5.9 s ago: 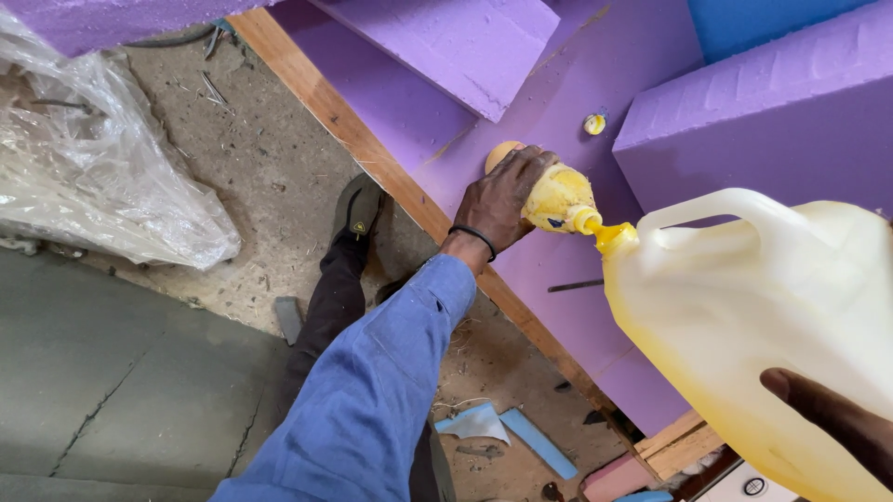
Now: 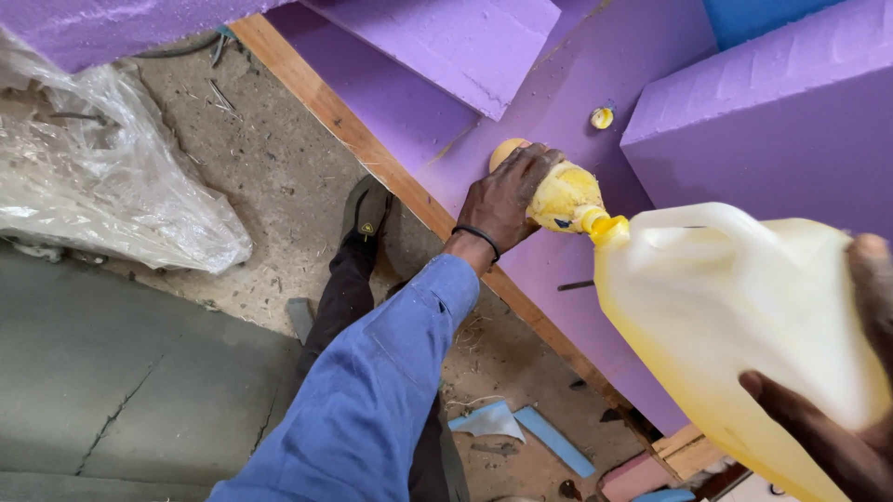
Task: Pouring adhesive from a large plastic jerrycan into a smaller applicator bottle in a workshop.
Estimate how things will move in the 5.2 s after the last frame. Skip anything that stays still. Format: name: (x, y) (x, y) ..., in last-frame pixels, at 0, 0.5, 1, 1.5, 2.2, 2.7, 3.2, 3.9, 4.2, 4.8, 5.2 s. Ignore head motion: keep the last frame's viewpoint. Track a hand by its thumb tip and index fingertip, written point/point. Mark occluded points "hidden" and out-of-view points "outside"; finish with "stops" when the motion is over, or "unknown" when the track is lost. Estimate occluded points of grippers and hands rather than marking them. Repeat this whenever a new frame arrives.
large plastic jerrycan: hidden hidden (731, 350) (599, 340) (732, 289) (735, 247) stops
yellow applicator bottle: (553, 190) (549, 186) (542, 184) (527, 173) (503, 164) (504, 154) (437, 136) (360, 168) (434, 190) outside hidden
small bottle cap: (601, 119) (601, 119) (601, 119) (601, 119) (601, 119) (601, 119) (601, 119) (581, 123) (546, 192) hidden hidden
left hand: (544, 215)/(555, 159) (540, 213)/(555, 153) (528, 216)/(548, 150) (524, 201)/(534, 133) (512, 200)/(509, 124) (517, 191)/(509, 117) (478, 175)/(434, 113) (392, 208)/(328, 125) (454, 238)/(429, 131) outside unknown

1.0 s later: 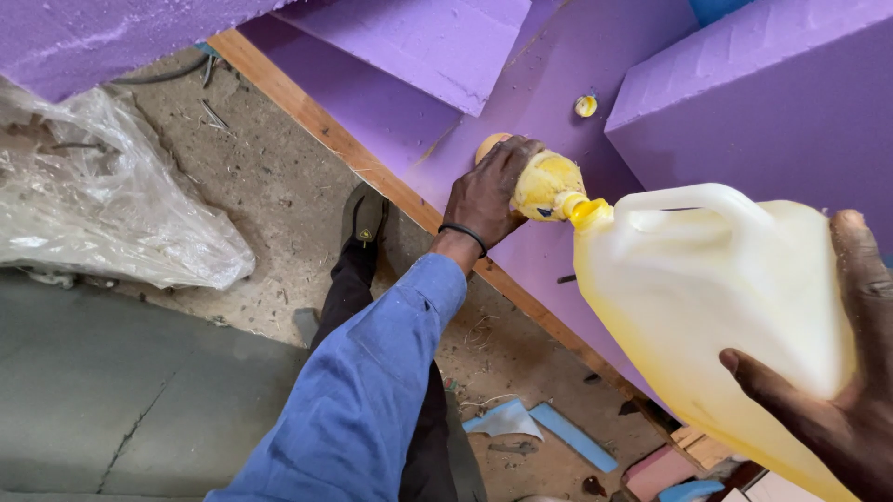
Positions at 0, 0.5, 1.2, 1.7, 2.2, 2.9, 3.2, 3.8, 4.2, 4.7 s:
large plastic jerrycan: (723, 332) (600, 331) (735, 271) (734, 228) stops
yellow applicator bottle: (537, 180) (520, 170) (495, 163) (495, 152) (425, 141) (351, 177) (423, 194) outside hidden hidden
small bottle cap: (586, 106) (586, 106) (586, 106) (586, 106) (586, 106) (573, 115) (538, 187) hidden hidden hidden
left hand: (526, 213)/(540, 145) (520, 198)/(524, 129) (508, 197)/(498, 122) (512, 188)/(498, 115) (469, 175)/(421, 118) (385, 214)/(316, 138) (448, 239)/(412, 136) outside unknown
right hand: (743, 369)/(854, 222) (588, 359)/(645, 308) (662, 292)/(705, 265) (646, 283)/(658, 285) (465, 275)/(479, 253) (550, 116)/(560, 119) (498, 208)/(523, 185) outside unknown

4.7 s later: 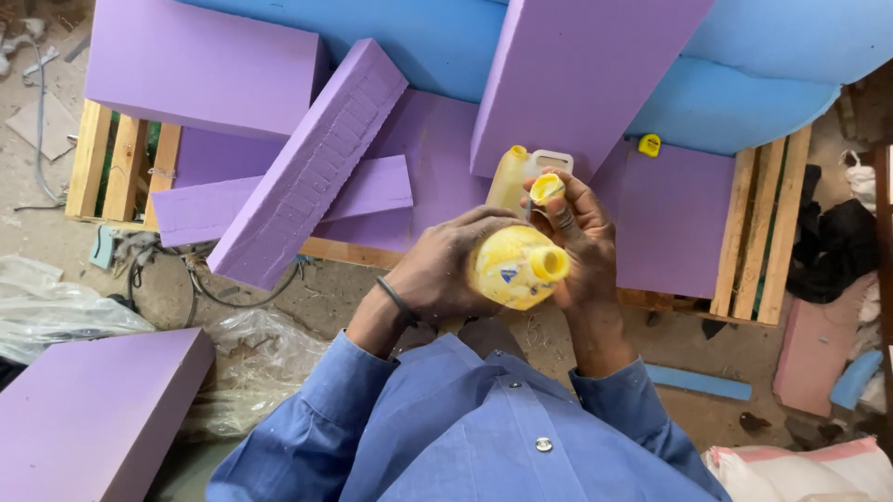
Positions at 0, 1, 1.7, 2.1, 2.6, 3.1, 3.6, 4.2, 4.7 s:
yellow applicator bottle: (513, 265) (495, 255) (468, 230) (469, 229) (481, 247) (471, 245) (461, 222) (452, 214) (434, 225)
small bottle cap: (547, 188) (528, 198) (570, 163) (529, 193) (534, 228) (517, 209) (503, 177) (480, 160) (443, 153)
left hand: (511, 306)/(526, 229) (490, 288)/(500, 222) (482, 274)/(469, 193) (500, 288)/(488, 194) (497, 309)/(494, 223) (492, 312)/(492, 193) (498, 276)/(447, 180) (498, 258)/(439, 174) (462, 269)/(453, 175)
right hand: (556, 198)/(551, 174) (551, 180)/(521, 193) (602, 167)/(574, 142) (536, 209)/(528, 151) (548, 242)/(534, 184) (629, 127)/(591, 194) (481, 169)/(552, 183) (484, 159)/(517, 167) (480, 183)/(486, 159)

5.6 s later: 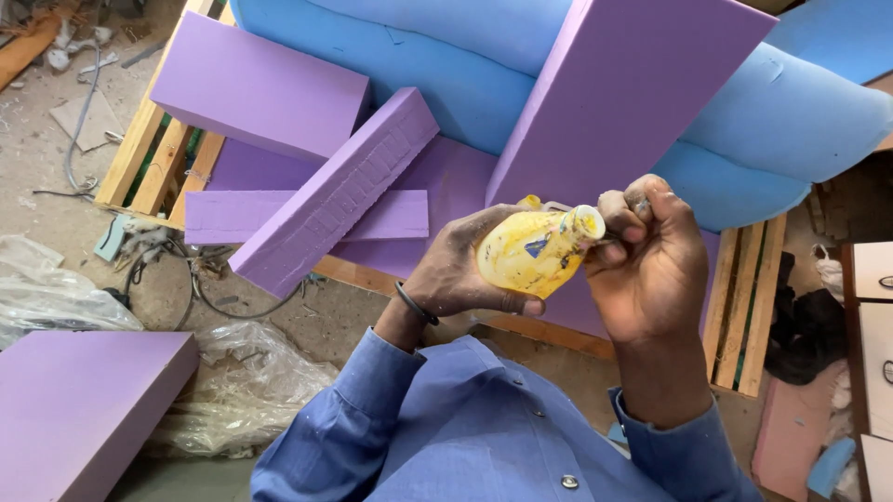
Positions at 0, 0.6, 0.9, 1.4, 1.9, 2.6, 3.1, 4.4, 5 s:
yellow applicator bottle: (527, 252) (504, 242) (517, 249) (465, 234) (488, 263) (495, 248) (490, 251) (515, 248) (578, 256)
small bottle cap: (586, 223) (550, 211) (569, 221) (480, 175) (522, 208) (543, 211) (533, 211) (558, 228) (639, 236)
left hand: (536, 310)/(543, 216) (530, 297)/(515, 213) (543, 297)/(528, 209) (499, 268)/(481, 200) (509, 312)/(521, 240) (522, 299)/(517, 224) (520, 304)/(517, 231) (526, 297)/(511, 217) (595, 297)/(576, 223)
right hand: (652, 187)/(651, 226) (651, 189)/(627, 224) (642, 214)/(627, 254) (586, 214)/(582, 226) (535, 211)/(540, 150) (508, 214)/(522, 195) (532, 241)/(543, 190) (624, 226)/(653, 207) (708, 225)/(717, 219)

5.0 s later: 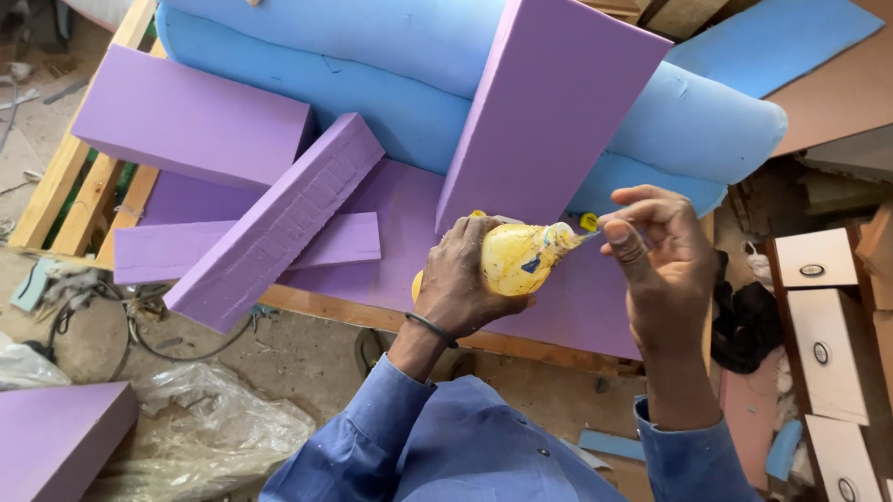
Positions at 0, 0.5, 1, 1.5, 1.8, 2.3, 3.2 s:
yellow applicator bottle: (511, 259) (543, 266) (546, 272) (526, 268) (523, 269) (518, 281) (530, 295)
small bottle cap: (564, 236) (591, 241) (600, 252) (572, 241) (567, 244) (567, 256) (573, 276)
left hand: (530, 299)/(506, 228) (566, 308)/(535, 243) (576, 308)/(541, 240) (556, 301)/(515, 242) (551, 305)/(513, 246) (535, 321)/(503, 259) (542, 342)/(516, 270)
right hand: (614, 218)/(623, 213) (645, 244)/(665, 253) (579, 256)/(581, 239) (554, 253)/(560, 221) (557, 247)/(549, 228) (541, 246)/(552, 245) (609, 237)/(604, 264)

